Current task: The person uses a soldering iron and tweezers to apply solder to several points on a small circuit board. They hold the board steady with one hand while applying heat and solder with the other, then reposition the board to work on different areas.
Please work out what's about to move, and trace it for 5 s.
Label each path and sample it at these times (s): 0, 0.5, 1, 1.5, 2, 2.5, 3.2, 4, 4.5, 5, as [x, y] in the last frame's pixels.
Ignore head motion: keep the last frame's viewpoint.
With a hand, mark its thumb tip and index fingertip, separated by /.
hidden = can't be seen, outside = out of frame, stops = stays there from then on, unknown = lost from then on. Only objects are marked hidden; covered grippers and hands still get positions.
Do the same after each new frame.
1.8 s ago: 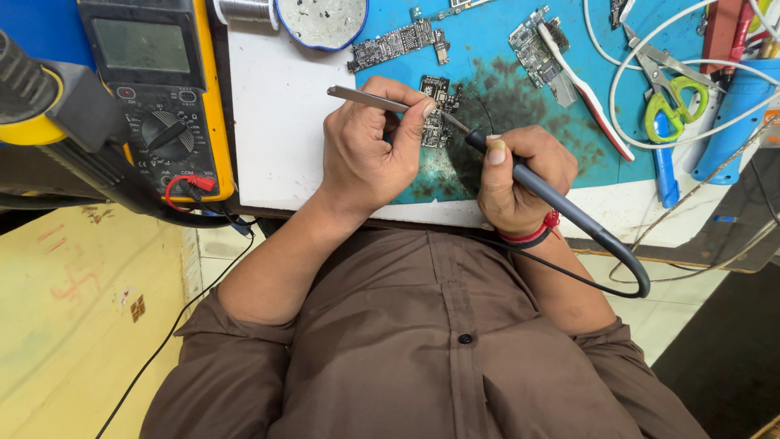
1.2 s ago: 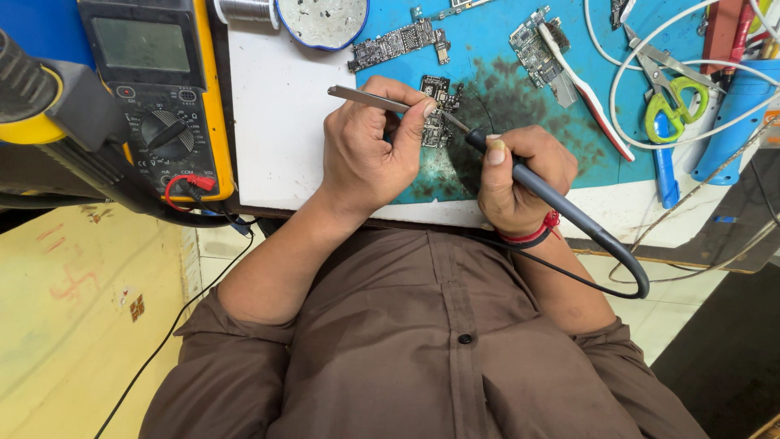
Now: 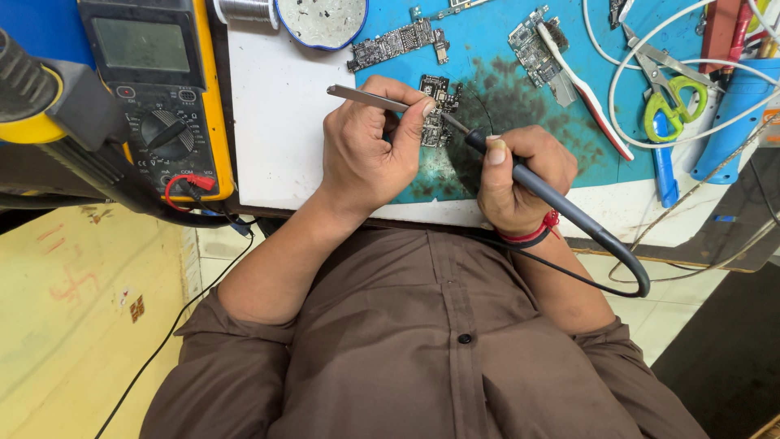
soldering iron: [542, 188] [543, 188] [541, 172] [556, 153] [587, 110] [591, 116] [542, 199] [534, 209] stops
metal tweezers: [379, 101] [379, 100] [378, 98] [356, 73] [377, 51] [358, 77] stops
left hand: [429, 99]/[417, 103] [429, 99]/[416, 103] [427, 97]/[415, 99] [384, 82]/[375, 72] [386, 90]/[361, 59] [444, 125]/[430, 67] [427, 135]/[428, 76] [432, 144]/[433, 89] stops
right hand: [497, 140]/[500, 146] [497, 140]/[499, 144] [510, 136]/[513, 119] [517, 111]/[531, 95] [612, 112]/[583, 81] [619, 128]/[609, 110] [495, 147]/[498, 151] [486, 153]/[494, 158] stops

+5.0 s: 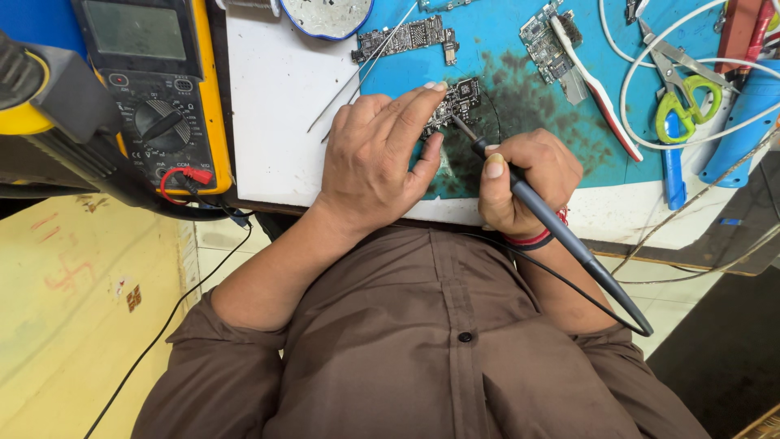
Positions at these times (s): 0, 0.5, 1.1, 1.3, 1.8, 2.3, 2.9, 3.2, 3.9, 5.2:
soldering iron: [540, 209] [538, 208] [538, 209] [539, 209] [536, 210] [539, 210] [538, 210] [539, 211] [539, 212] [559, 175]
right hand: [491, 149]/[500, 156] [490, 150]/[499, 157] [491, 150]/[500, 156] [490, 148]/[500, 155] [489, 150]/[496, 156] [490, 148]/[499, 155] [491, 149]/[498, 156] [489, 150]/[498, 156] [490, 149]/[499, 155] [526, 126]/[531, 114]

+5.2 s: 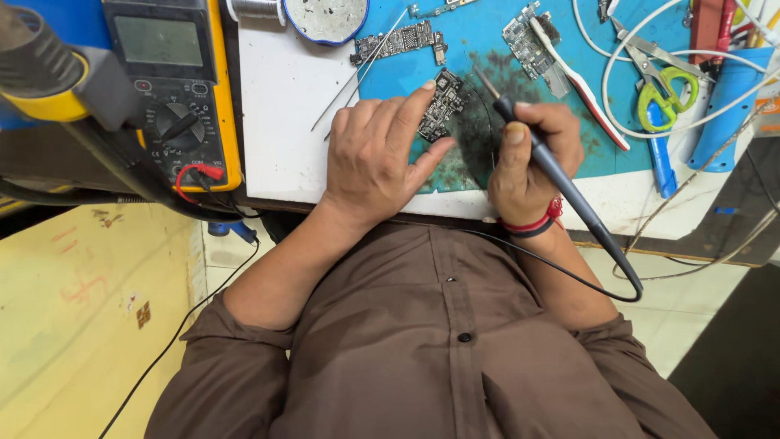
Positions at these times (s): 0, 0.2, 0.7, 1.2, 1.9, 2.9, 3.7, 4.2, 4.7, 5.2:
soldering iron: [551, 168] [560, 160] [562, 173] [573, 168] [527, 155] [553, 150] [559, 170] stops
metal tweezers: [361, 71] [361, 71] [368, 56] [337, 93] [261, 20] [294, 60] [373, 91] [386, 95] stops
left hand: [447, 141]/[427, 82] [439, 129]/[423, 80] [364, 82]/[347, 55] [348, 81]/[337, 70] [291, 14]/outside [330, 58]/[317, 48] [398, 99]/[387, 85] [406, 102]/[399, 91] stops
right hand: [516, 123]/[521, 113] [525, 111]/[525, 104] [519, 107]/[523, 119] [529, 108]/[531, 118] [478, 111]/[480, 103] [500, 111]/[513, 93] [501, 129]/[505, 128] stops

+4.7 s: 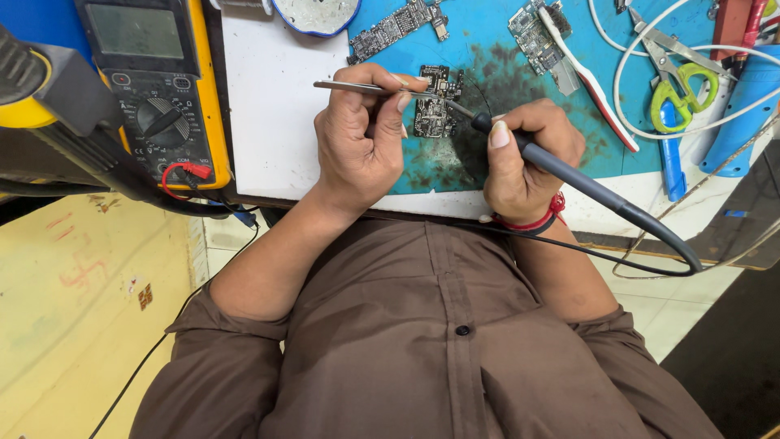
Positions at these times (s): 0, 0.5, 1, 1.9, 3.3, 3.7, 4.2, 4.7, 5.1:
soldering iron: [561, 169] [560, 170] [556, 163] [545, 189] stops
right hand: [499, 122]/[504, 124] [498, 124]/[504, 127] [515, 119]/[522, 108] [490, 138]/[502, 134] [484, 142]/[496, 141] stops

